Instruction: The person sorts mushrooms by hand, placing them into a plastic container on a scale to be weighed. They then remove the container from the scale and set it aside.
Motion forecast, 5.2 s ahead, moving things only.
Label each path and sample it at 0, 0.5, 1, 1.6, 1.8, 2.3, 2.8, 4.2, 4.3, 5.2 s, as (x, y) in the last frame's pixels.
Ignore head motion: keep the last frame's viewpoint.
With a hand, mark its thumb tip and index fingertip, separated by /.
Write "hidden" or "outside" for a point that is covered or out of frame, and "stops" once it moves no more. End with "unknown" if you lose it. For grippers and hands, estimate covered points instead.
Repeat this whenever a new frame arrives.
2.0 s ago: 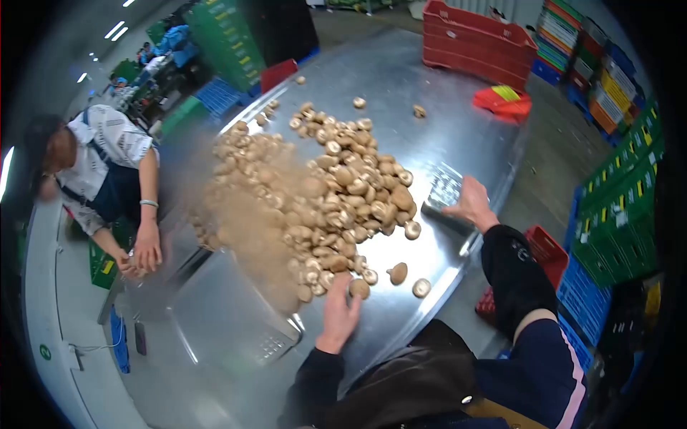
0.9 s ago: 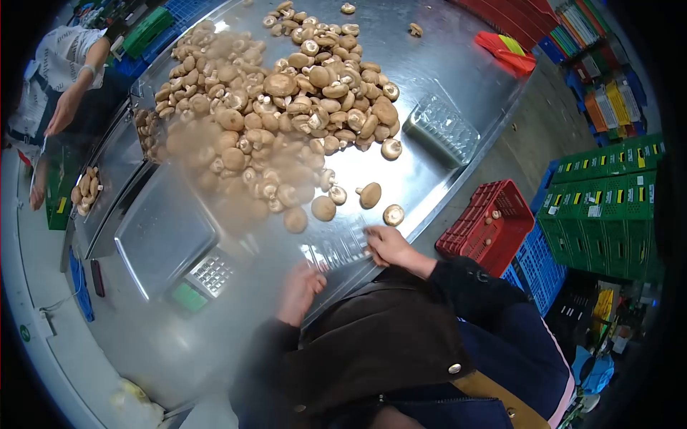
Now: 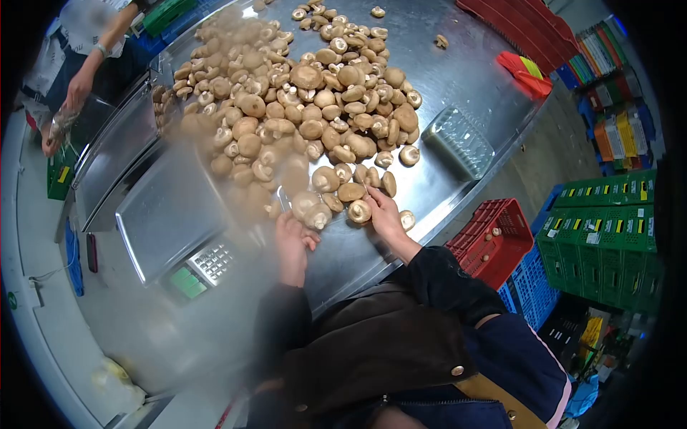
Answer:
clear plastic tray: (327, 202) (238, 191) (173, 213) (160, 219) (160, 219) (167, 213) (90, 165) stops
clear plastic tray: hidden hidden hidden hidden hidden hidden hidden (498, 101) (483, 135) (388, 176)
brown mushroom with white underside: (360, 211) (280, 195) (200, 208) (190, 213) (186, 234) hidden hidden hidden hidden hidden
left hand: (297, 222)/(294, 210) (214, 229)/(212, 218) (168, 248)/(165, 241) (135, 266)/(135, 258) (156, 263)/(168, 252) (145, 221)/(133, 208) (157, 255)/(147, 237) (366, 197)/(370, 187) (365, 195)/(361, 174) (370, 195)/(367, 189)
right hand: (364, 195)/(362, 186) (281, 174)/(280, 164) (199, 188)/(202, 174) (194, 225)/(186, 192) (193, 248)/(180, 219) (282, 233)/(281, 208) (369, 200)/(377, 178) (505, 112)/(506, 104) (505, 123)/(502, 114) (419, 158)/(413, 151)

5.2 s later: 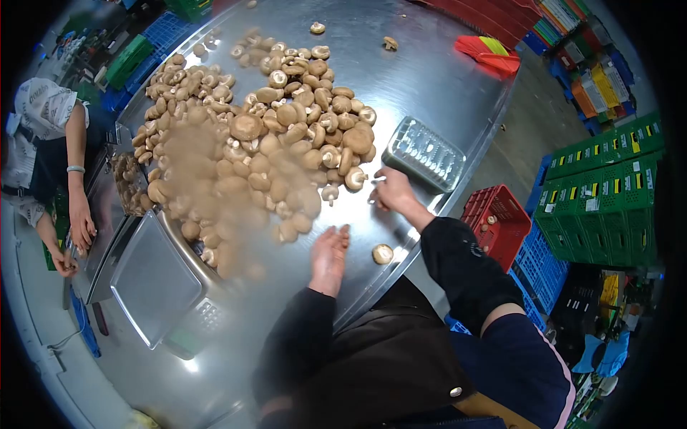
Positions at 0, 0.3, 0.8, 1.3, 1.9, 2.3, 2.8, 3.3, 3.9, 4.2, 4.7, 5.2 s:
clear plastic tray: (352, 209) (300, 187) (305, 211) (208, 254) (155, 283) (142, 295) (158, 284) stops
clear plastic tray: hidden hidden hidden hidden hidden hidden hidden hidden hidden (436, 153) (422, 148) (424, 153)
small brown mushroom: (382, 254) (382, 254) (382, 254) (382, 254) (382, 254) (382, 254) (382, 254) (355, 273) (318, 296) (316, 276) hidden hidden
left hand: (336, 233)/(334, 226) (283, 219)/(281, 209) (285, 240)/(282, 230) (196, 288)/(190, 276) (163, 317)/(157, 310) (115, 325)/(113, 310) (148, 287)/(136, 281) (233, 342)/(230, 332) (314, 294)/(329, 298) (313, 274)/(312, 269) (298, 251)/(276, 232) (303, 264)/(276, 244)
right hand: (381, 184)/(374, 176) (331, 176)/(323, 164) (346, 202)/(338, 194) (248, 234)/(241, 226) (182, 283)/(173, 251) (154, 276)/(148, 239) (155, 281)/(146, 262) (367, 273)/(365, 251) (325, 311)/(309, 290) (323, 285)/(315, 264) (431, 186)/(449, 138) (434, 184)/(455, 144)

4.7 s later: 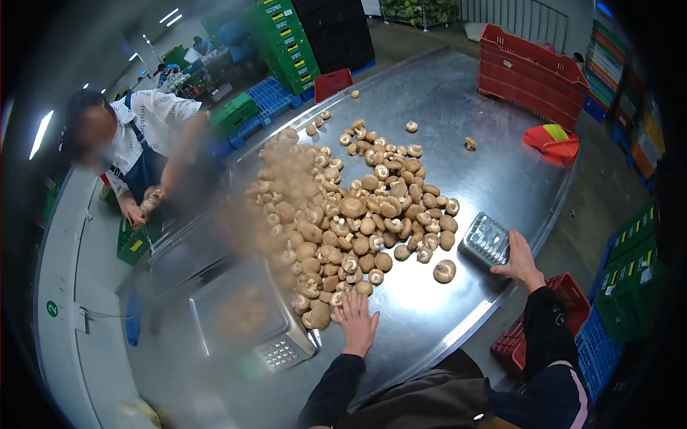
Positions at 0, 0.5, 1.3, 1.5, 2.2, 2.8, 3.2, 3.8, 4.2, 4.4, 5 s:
clear plastic tray: (488, 239) (489, 243) (385, 364) (372, 355) (357, 273) (371, 312) (376, 333) (364, 333) (306, 323) (275, 322) (237, 310)
left hand: (377, 315)/(363, 296) (380, 325)/(363, 304) (360, 372)/(365, 371) (351, 368)/(351, 364) (337, 291)/(337, 284) (353, 324)/(353, 318) (361, 346)/(360, 339) (335, 348)/(320, 330) (277, 340)/(276, 328) (255, 342)/(248, 330) (222, 327)/(219, 319)
right hand: (494, 272)/(512, 230) (496, 270)/(515, 235) (410, 360)/(408, 348) (397, 349)/(395, 339) (385, 268)/(382, 264) (405, 310)/(406, 294) (410, 329)/(408, 317) (402, 324)/(398, 312) (343, 314)/(339, 300) (308, 309)/(304, 295) (263, 304)/(266, 297)

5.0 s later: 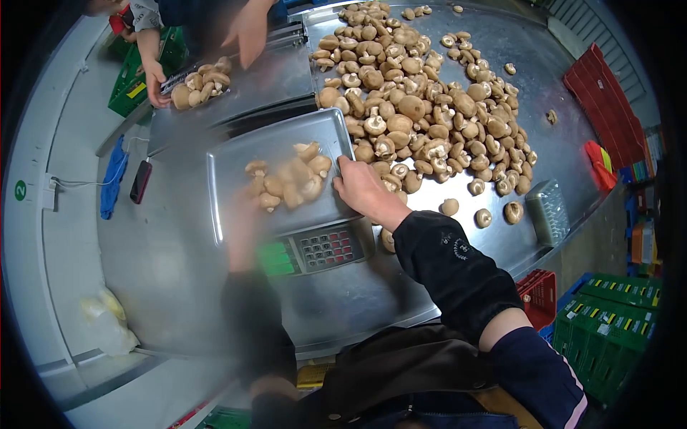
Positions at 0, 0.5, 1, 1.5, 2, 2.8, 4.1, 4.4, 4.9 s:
large brown mushroom: (390, 240) (390, 240) (395, 235) (409, 241) (413, 241) hidden hidden hidden hidden
left hand: (255, 200)/(250, 188) (238, 183)/(230, 166) (355, 279)/(354, 266) (417, 266)/(418, 257) (327, 212)/(314, 193) (433, 270)/(416, 232) (500, 290)/(510, 259) (502, 284)/(515, 255) (503, 255)/(514, 228)
right hand: (339, 177)/(344, 169) (332, 190)/(334, 144) (406, 244)/(401, 231) (454, 219)/(456, 203) (436, 276)/(440, 253) (435, 290)/(434, 274) (473, 318)/(474, 306) (490, 327)/(488, 321) (492, 306)/(489, 298)

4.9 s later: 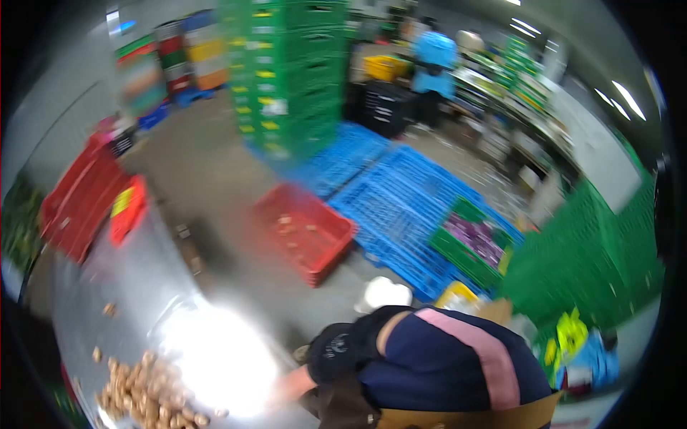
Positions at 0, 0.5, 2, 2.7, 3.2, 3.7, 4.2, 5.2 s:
clear plastic tray: hidden (164, 342) (164, 341) (122, 335) (145, 396) (170, 418) outside outside
left hand: (233, 412)/(207, 417) outside (271, 428)/(261, 426) (207, 422)/(198, 419) (167, 401)/(158, 417) outside outside unknown
right hand: (277, 408)/(274, 407) (185, 340)/(156, 321) (188, 337)/(163, 321) (125, 316)/(113, 313) (143, 378)/(148, 381) (170, 387)/(175, 393) (186, 424)/(190, 428) outside

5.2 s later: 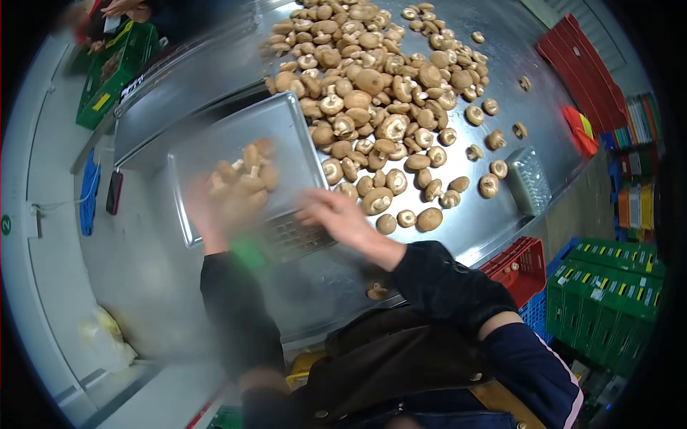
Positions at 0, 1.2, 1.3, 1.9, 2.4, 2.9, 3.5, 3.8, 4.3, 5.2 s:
clear plastic tray: (243, 178) (253, 168) (254, 164) (325, 165) stops
clear plastic tray: hidden hidden hidden (530, 179) (530, 179) (530, 179) (529, 171) (530, 174) (459, 264) (382, 160)
left hand: (202, 180)/(201, 174) (268, 191)/(245, 159) (268, 191)/(245, 159) (357, 295)/(340, 266) (407, 233)/(398, 230) (432, 233)/(430, 214) (449, 232)/(458, 212) (467, 245)/(475, 227) (443, 250)/(440, 245) (364, 170)/(367, 165)
right hand: (311, 206)/(304, 190) (288, 171)/(282, 140) (284, 177)/(276, 148) (456, 200)/(460, 182) (429, 191)/(438, 174) (497, 185)/(511, 161) (534, 203)/(551, 178) (534, 204)/(552, 183) (483, 248)/(474, 240) (426, 158)/(420, 148)

